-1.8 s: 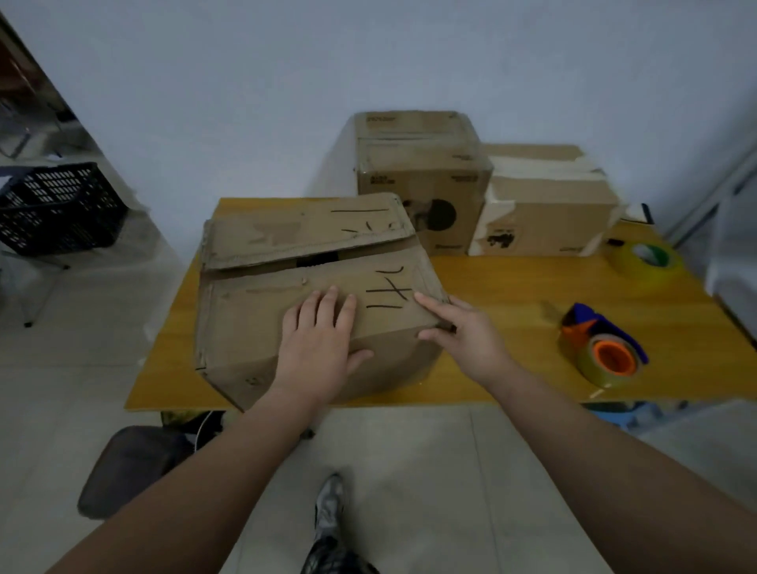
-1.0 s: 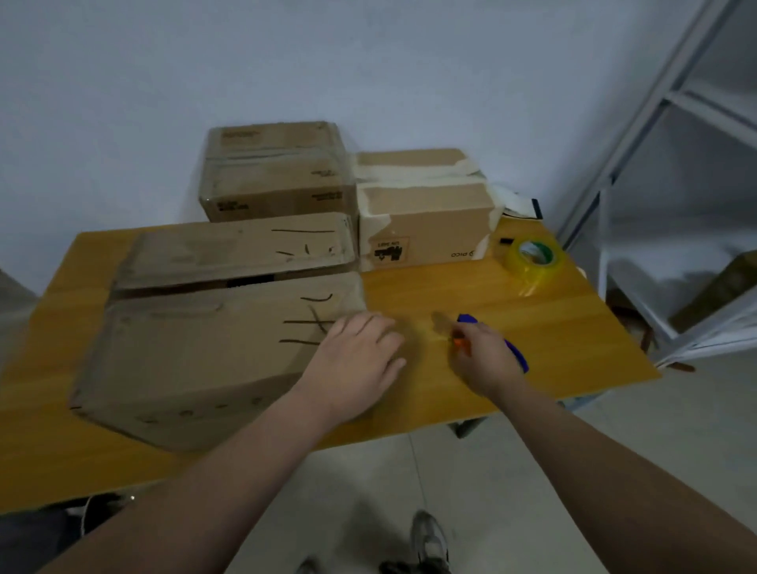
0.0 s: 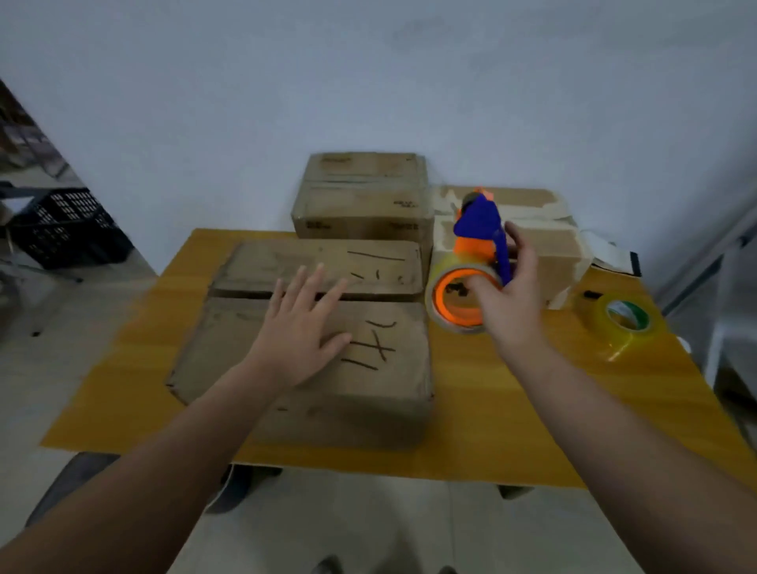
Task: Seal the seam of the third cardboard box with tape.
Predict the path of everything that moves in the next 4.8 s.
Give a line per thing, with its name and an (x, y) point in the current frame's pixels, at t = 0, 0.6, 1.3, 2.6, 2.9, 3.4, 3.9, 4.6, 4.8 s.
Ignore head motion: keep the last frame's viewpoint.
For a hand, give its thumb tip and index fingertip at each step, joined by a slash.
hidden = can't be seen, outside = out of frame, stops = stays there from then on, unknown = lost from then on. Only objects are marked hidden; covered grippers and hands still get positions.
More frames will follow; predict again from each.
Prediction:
large cardboard box with black handwriting: (317, 329) (322, 346) (318, 343) (318, 343) (318, 343) (319, 337) (331, 332) (332, 340) (331, 340)
blue and orange tape dispenser: (471, 263) (286, 273) (286, 286) (283, 288) (284, 289) (264, 287) (315, 275) (297, 280) (411, 287)
left hand: (350, 331)/(344, 276) (265, 321)/(262, 303) (248, 259)/(261, 286) (209, 296)/(174, 318) (228, 303)/(201, 331) (246, 295)/(246, 289) (271, 343)/(260, 262) (271, 340)/(268, 270) (271, 340)/(268, 270)
right hand: (462, 270)/(504, 222) (314, 288)/(303, 225) (314, 298)/(303, 236) (292, 296)/(275, 251) (293, 298)/(277, 253) (262, 275)/(274, 254) (287, 258)/(307, 231) (296, 302)/(284, 252) (406, 306)/(386, 259)

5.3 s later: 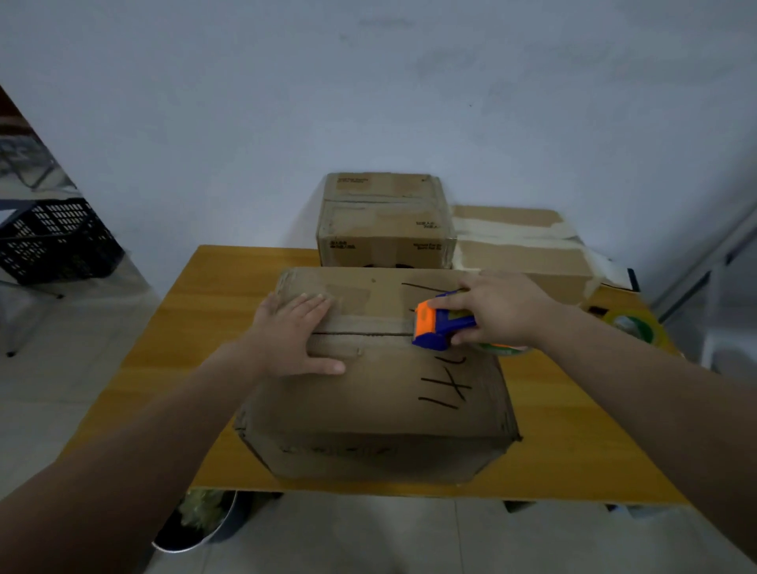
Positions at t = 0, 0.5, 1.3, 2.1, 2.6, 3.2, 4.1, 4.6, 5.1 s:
large cardboard box with black handwriting: (378, 367) (382, 364) (397, 361) (387, 356) (392, 355) (390, 354) (394, 357) (402, 362) (385, 367)
blue and orange tape dispenser: (461, 324) (467, 320) (584, 316) (603, 327) (558, 352) (562, 378) (527, 388) stops
left hand: (348, 363)/(333, 293) (418, 363)/(400, 294) (500, 351)/(453, 290) (493, 339)/(475, 289) (494, 339)/(475, 288) (497, 338)/(476, 289) (508, 340)/(474, 291) (500, 350)/(452, 294) (357, 345)/(342, 313)
right hand: (445, 336)/(422, 292) (451, 337)/(427, 289) (568, 332)/(536, 286) (586, 349)/(557, 303) (536, 357)/(505, 330) (533, 383)/(523, 356) (499, 328)/(512, 308) (499, 324)/(511, 308) (462, 321)/(489, 296)

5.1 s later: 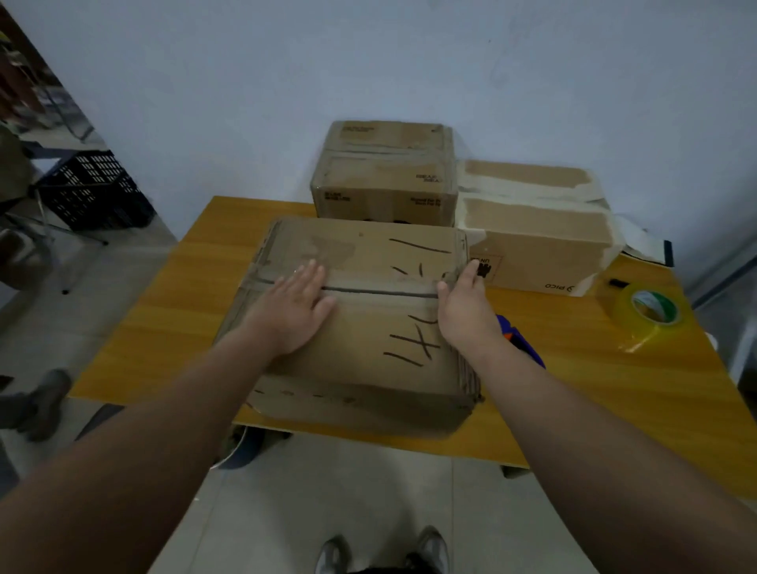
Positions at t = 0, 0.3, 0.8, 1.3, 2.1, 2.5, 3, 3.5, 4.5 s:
large cardboard box with black handwriting: (357, 320) (366, 321) (364, 322) (366, 343) (366, 343) (367, 338) (344, 332) (333, 345) (388, 307)
blue and orange tape dispenser: (516, 341) (516, 341) (516, 341) (516, 341) (516, 341) (516, 341) (516, 341) (516, 341) (511, 358)
left hand: (333, 296)/(324, 264) (301, 290)/(281, 257) (346, 311)/(330, 267) (357, 342)/(332, 270) (287, 296)/(253, 268) (326, 282)/(313, 249) (350, 303)/(329, 262) (401, 413)/(384, 336) (449, 393)/(435, 329)
right hand: (446, 279)/(479, 256) (447, 280)/(479, 256) (381, 255)/(390, 219) (346, 266)/(390, 235) (328, 292)/(379, 246) (342, 292)/(386, 248) (401, 305)/(419, 269) (397, 331)/(422, 292) (520, 368)/(532, 343)

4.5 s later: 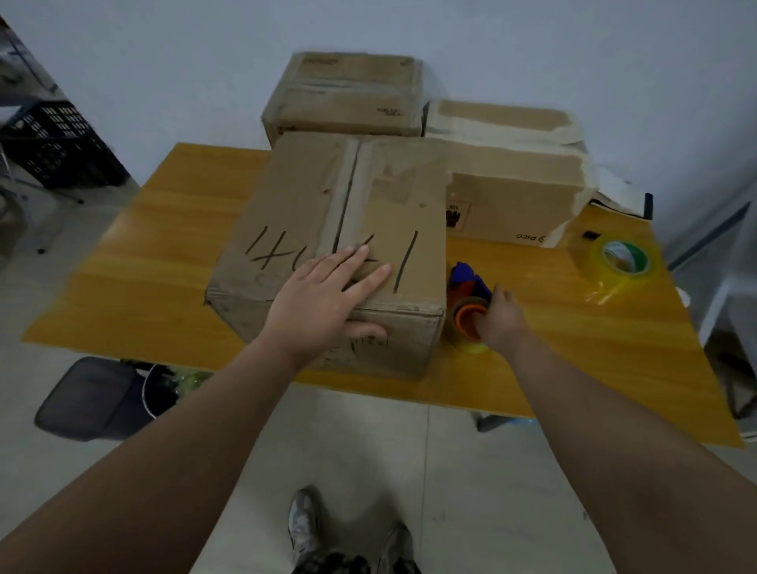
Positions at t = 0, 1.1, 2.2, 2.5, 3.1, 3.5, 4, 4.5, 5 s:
blue and orange tape dispenser: (471, 305) (380, 244) (282, 300) (288, 298) (295, 296) stops
left hand: (387, 327)/(380, 266) (288, 190)/(300, 231) (157, 270)/(112, 301) (168, 269)/(153, 289) (216, 291)/(197, 319) (226, 294)/(224, 318) (190, 261)/(251, 272) (231, 317)/(246, 258) (224, 309)/(244, 280)
right hand: (478, 315)/(493, 291) (421, 260)/(413, 174) (281, 315)/(255, 244) (285, 309)/(264, 244) (292, 304)/(272, 247) (295, 303)/(274, 248) (298, 301)/(274, 244) (295, 298)/(270, 244) (295, 298)/(269, 247)

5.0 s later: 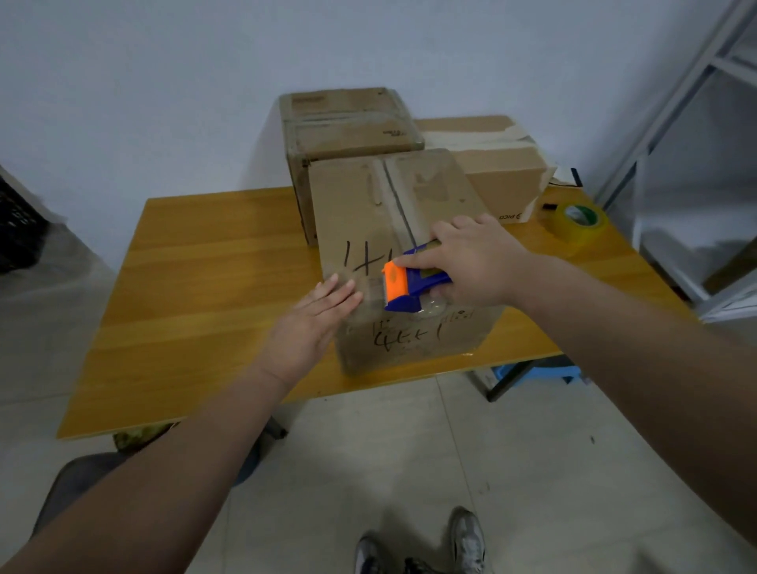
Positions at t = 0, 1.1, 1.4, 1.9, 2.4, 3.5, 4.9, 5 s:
blue and orange tape dispenser: (421, 283) (534, 261) (534, 267) (536, 271) (624, 253) (615, 268) (531, 307) (532, 307)
left hand: (334, 320)/(352, 289) (367, 300)/(365, 259) (366, 302)/(368, 255) (466, 294)/(466, 249) (459, 284)/(463, 248) (535, 272)/(514, 234) (536, 278)/(512, 243) (539, 279)/(514, 243)
right hand: (420, 286)/(386, 250) (515, 277)/(481, 230) (513, 282)/(480, 237) (516, 291)/(490, 240) (610, 275)/(578, 222) (592, 283)/(560, 250) (529, 310)/(529, 305) (530, 306)/(532, 289)

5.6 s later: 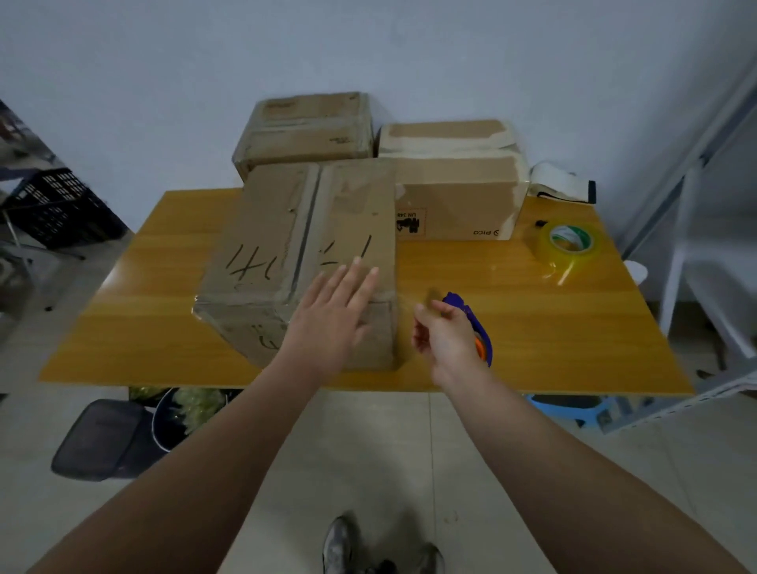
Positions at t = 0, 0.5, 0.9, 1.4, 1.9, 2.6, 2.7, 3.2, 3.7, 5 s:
large cardboard box with black handwriting: (303, 263) (295, 262) (292, 265) (289, 265) (290, 264) (288, 270) (286, 270) (267, 264) (283, 257) (289, 257)
left hand: (372, 319)/(375, 263) (334, 320)/(337, 269) (336, 325)/(338, 272) (338, 332)/(340, 271) (334, 347)/(334, 275) (232, 330)/(225, 279) (223, 332)/(213, 284) (221, 279)/(244, 263) (225, 316)/(240, 274) (324, 319)/(330, 255)
right hand: (413, 307)/(430, 299) (404, 300)/(403, 290) (385, 322)/(388, 303) (372, 317)/(390, 299) (363, 302)/(373, 293) (362, 349)/(360, 287) (366, 346)/(362, 287) (222, 273)/(242, 239) (227, 306)/(264, 269) (356, 303)/(360, 265)

